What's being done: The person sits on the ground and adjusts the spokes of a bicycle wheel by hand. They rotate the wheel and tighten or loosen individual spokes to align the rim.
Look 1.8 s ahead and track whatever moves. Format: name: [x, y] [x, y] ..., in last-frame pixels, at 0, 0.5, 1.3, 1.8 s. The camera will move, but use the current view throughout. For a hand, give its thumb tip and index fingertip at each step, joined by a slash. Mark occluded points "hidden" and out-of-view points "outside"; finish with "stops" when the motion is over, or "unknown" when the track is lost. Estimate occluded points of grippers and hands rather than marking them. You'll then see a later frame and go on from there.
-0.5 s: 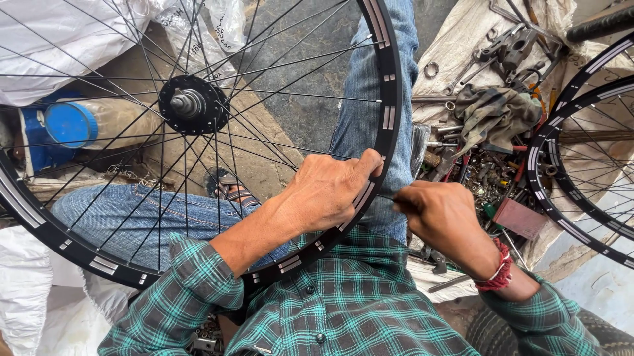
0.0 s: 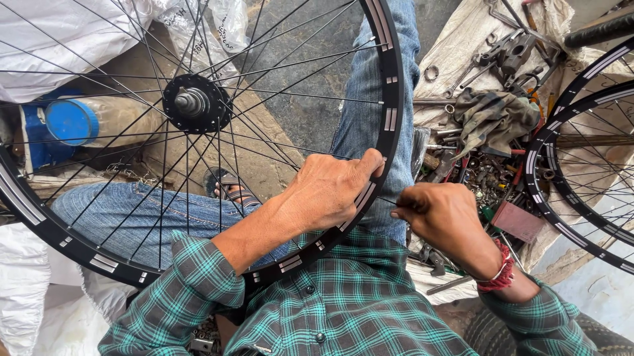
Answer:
right hand: [392, 212]/[402, 206] [392, 207]/[393, 203] [463, 181]/[465, 180] [389, 197]/[391, 199]

